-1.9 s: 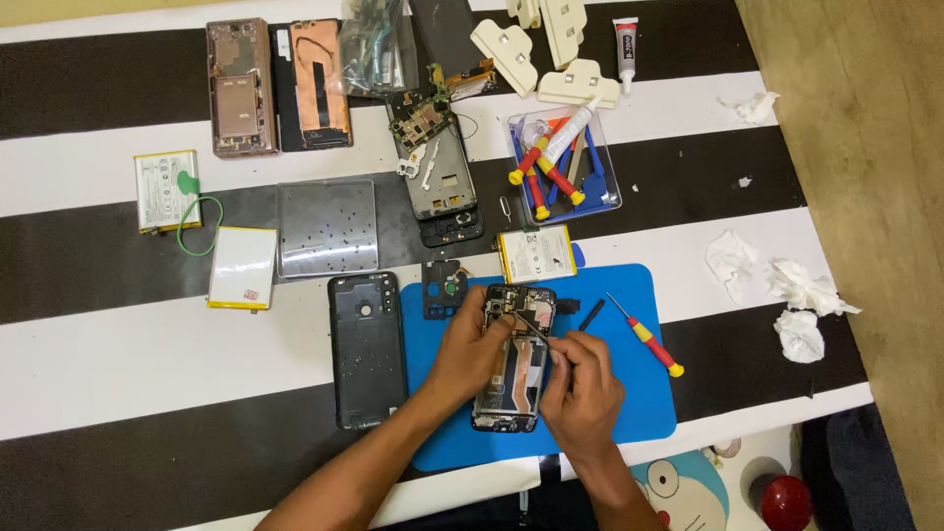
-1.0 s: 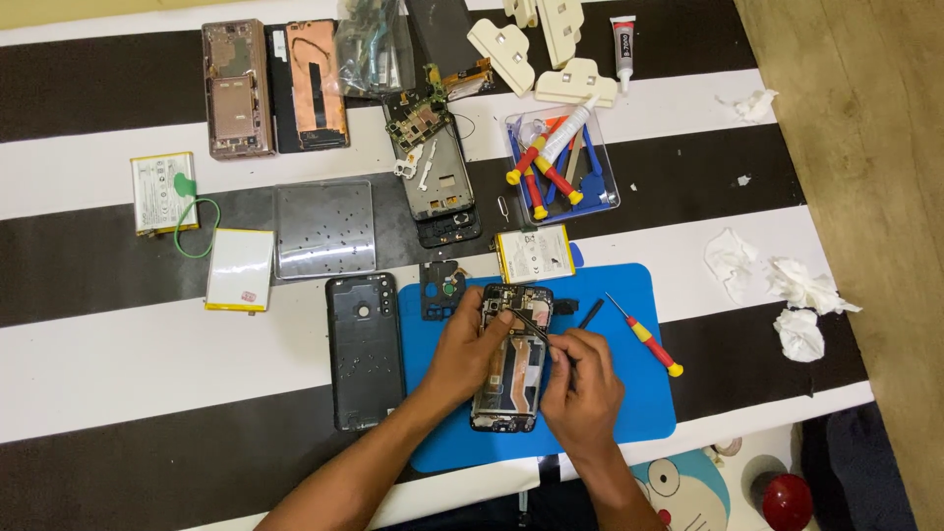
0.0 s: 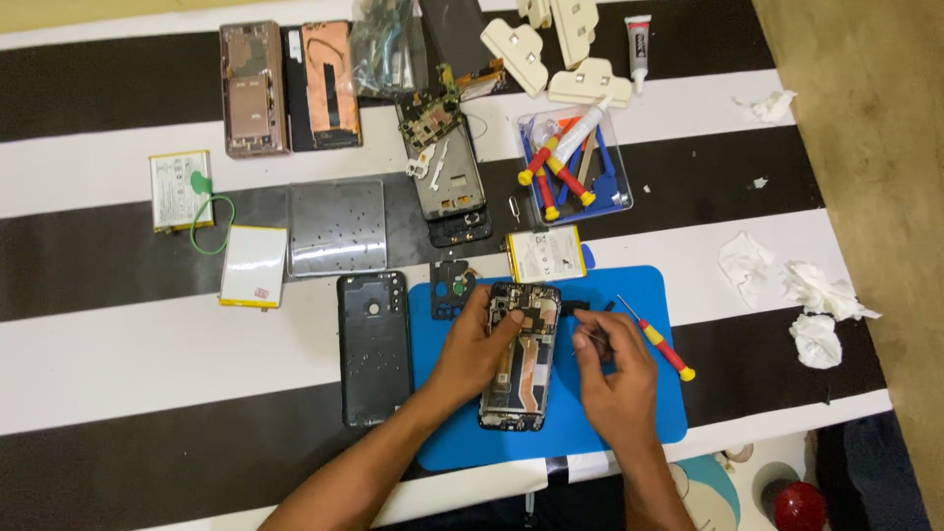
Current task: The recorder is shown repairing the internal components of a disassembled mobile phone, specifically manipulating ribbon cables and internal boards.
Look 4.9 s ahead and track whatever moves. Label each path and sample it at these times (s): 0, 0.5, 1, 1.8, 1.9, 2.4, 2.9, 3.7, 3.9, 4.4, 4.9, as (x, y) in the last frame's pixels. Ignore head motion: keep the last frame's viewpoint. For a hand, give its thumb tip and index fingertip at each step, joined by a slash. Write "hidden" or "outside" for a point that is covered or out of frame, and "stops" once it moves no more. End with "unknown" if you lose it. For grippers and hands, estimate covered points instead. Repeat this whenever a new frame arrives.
black tweezers: (597, 338) (572, 305) (565, 295) (564, 295) (563, 295) (577, 304) (590, 316) (589, 315) (568, 325) (541, 334) (538, 332)
right hand: (575, 340)/(578, 315) (534, 316)/(556, 278) (521, 313)/(548, 268) (523, 311)/(543, 271) (520, 314)/(541, 275) (564, 302)/(551, 273) (572, 311)/(578, 285) (572, 311)/(575, 300) (556, 331)/(562, 305) (546, 347)/(544, 330) (544, 343)/(542, 323)

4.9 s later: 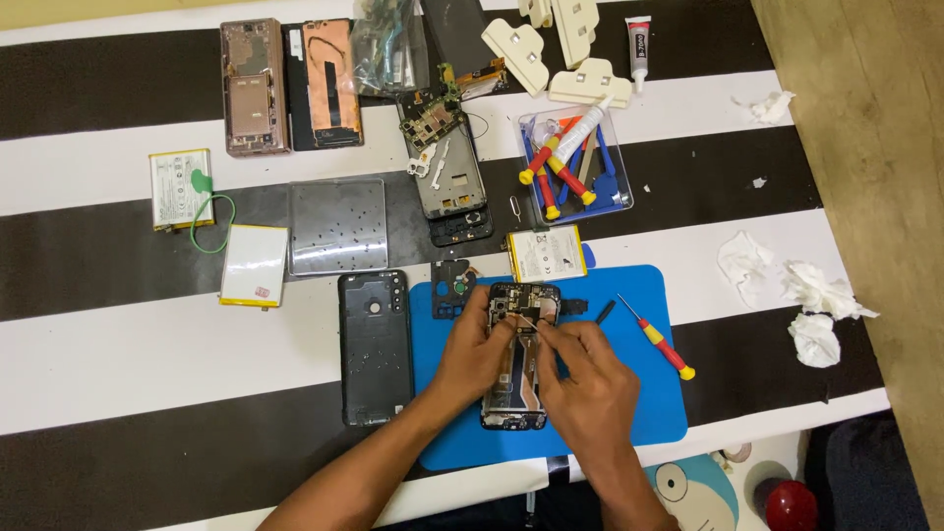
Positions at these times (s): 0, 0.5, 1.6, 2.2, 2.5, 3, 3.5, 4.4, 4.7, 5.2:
black tweezers: (541, 333) (540, 332) (538, 332) (537, 332) (566, 336) (573, 334) (574, 334) (566, 338) stops
right hand: (547, 344)/(545, 324) (546, 343)/(544, 325) (543, 341)/(542, 319) (542, 343)/(542, 319) (554, 338)/(558, 316) (558, 335)/(566, 315) (558, 336)/(568, 318) (541, 338)/(553, 305) stops

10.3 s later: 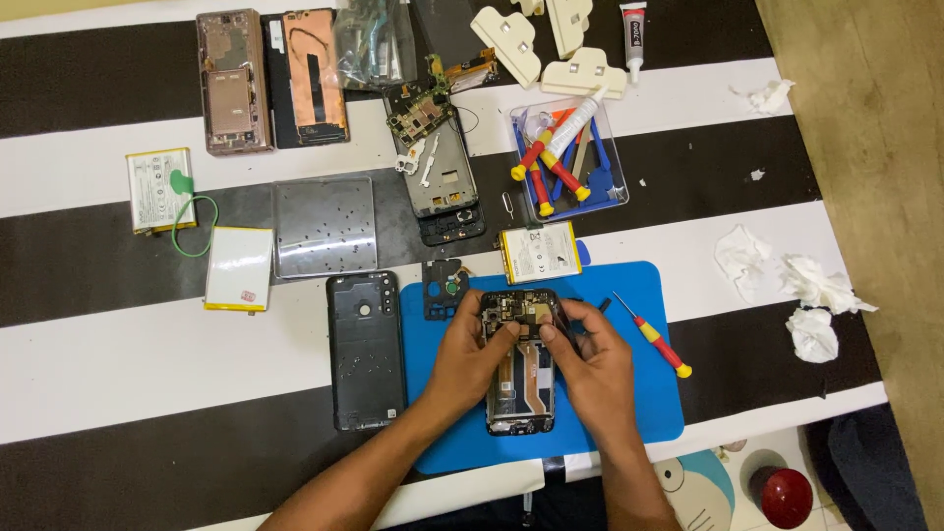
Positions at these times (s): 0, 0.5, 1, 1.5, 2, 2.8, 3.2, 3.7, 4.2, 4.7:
black tweezers: (566, 332) (570, 333) (573, 315) stops
left hand: (516, 329)/(510, 313) (516, 329)/(512, 312) (527, 333)/(522, 319) (524, 337)/(523, 320) (517, 339)/(525, 323) (518, 339)/(522, 321) (518, 341)/(520, 325) (513, 338)/(520, 323) (513, 338)/(519, 322) (519, 346)/(524, 328)
right hand: (545, 335)/(550, 306) (544, 337)/(552, 306) (534, 324)/(546, 288) (532, 319)/(546, 288) (530, 322)/(553, 287) (532, 324)/(549, 294) (530, 323)/(548, 293) (526, 326)/(543, 294) (525, 325)/(541, 299) (534, 332)/(547, 305)

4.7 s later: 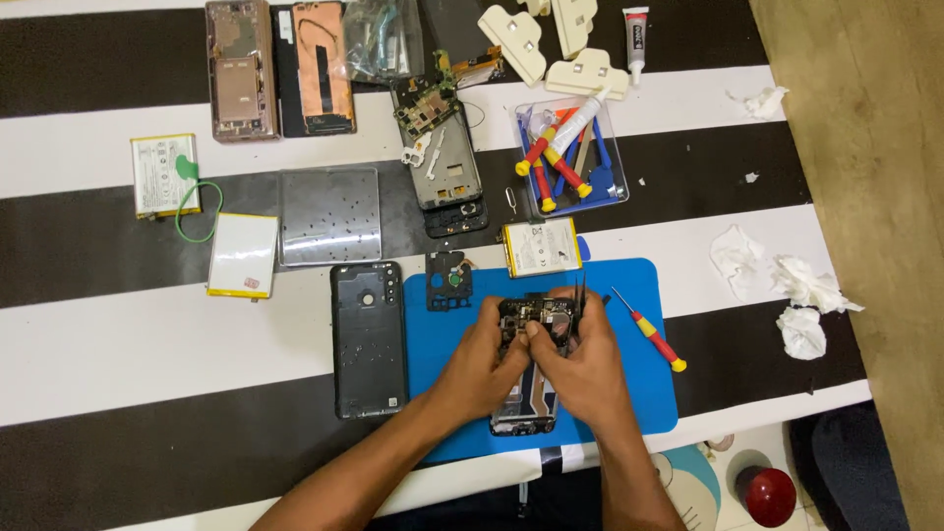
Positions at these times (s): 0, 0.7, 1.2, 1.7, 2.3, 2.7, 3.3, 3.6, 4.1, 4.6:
opened phone with exposed board and copper ribbon cable: (528, 367) (525, 372) (522, 372) (519, 370) (518, 360) (519, 359) (510, 356) stops
black tweezers: (577, 307) (570, 306) (571, 307) (571, 312) (613, 328) (611, 331) (606, 326) (601, 324) (601, 318) (607, 291)
left hand: (520, 341)/(525, 323) (518, 342)/(520, 323) (518, 340)/(518, 320) (513, 338)/(519, 319) (511, 327)/(515, 305) (509, 332)/(517, 305) (518, 330)/(513, 293) stops
right hand: (535, 327)/(548, 300) (531, 328)/(541, 303) (530, 328)/(541, 303) (528, 324)/(538, 299) (580, 314)/(578, 306) (578, 313)/(577, 305) (579, 312)/(576, 307) (577, 312)/(574, 306) (577, 313)/(573, 307) (585, 306)/(586, 277)

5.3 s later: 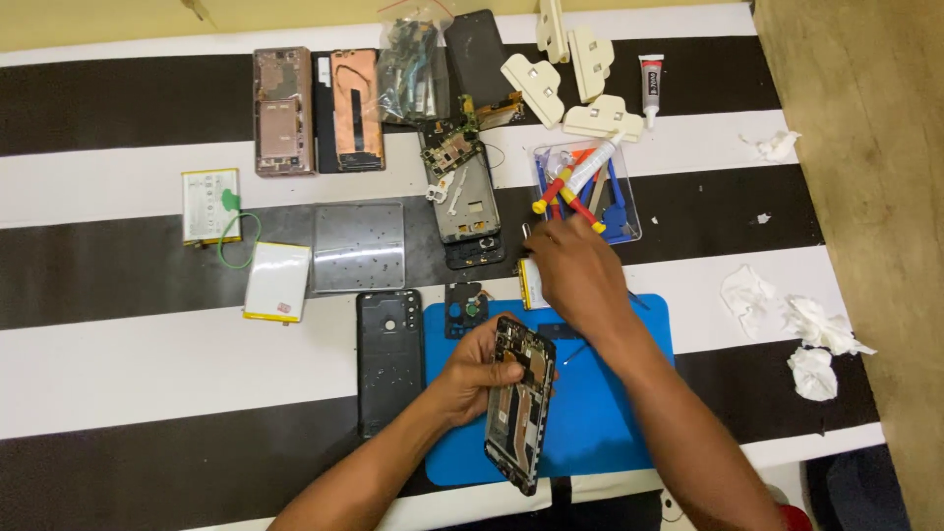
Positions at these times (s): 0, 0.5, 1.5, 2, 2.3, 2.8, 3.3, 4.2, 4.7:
opened phone with exposed board and copper ribbon cable: (519, 403) (506, 391) (505, 385) (508, 383) (511, 384) (510, 381) (507, 383) (513, 382) (517, 372)
small metal SIM ejector pin: (525, 232) hidden hidden (544, 340) (541, 346) (537, 343) (534, 350) (557, 333) hidden
left hand: (530, 374)/(526, 350) (503, 361)/(510, 323) (490, 340)/(503, 305) (515, 348)/(504, 316) (521, 349)/(507, 318) (522, 350)/(509, 315) (522, 354)/(506, 321) (525, 351)/(518, 322) (536, 344)/(501, 302)
right hand: (535, 249)/(524, 245) (526, 233)/(522, 227) (576, 307)/(570, 306) (558, 340)/(557, 343) (565, 342)/(560, 350) (554, 336)/(552, 344) (547, 342)/(542, 361) (580, 353)/(573, 322) (551, 334)/(549, 336)

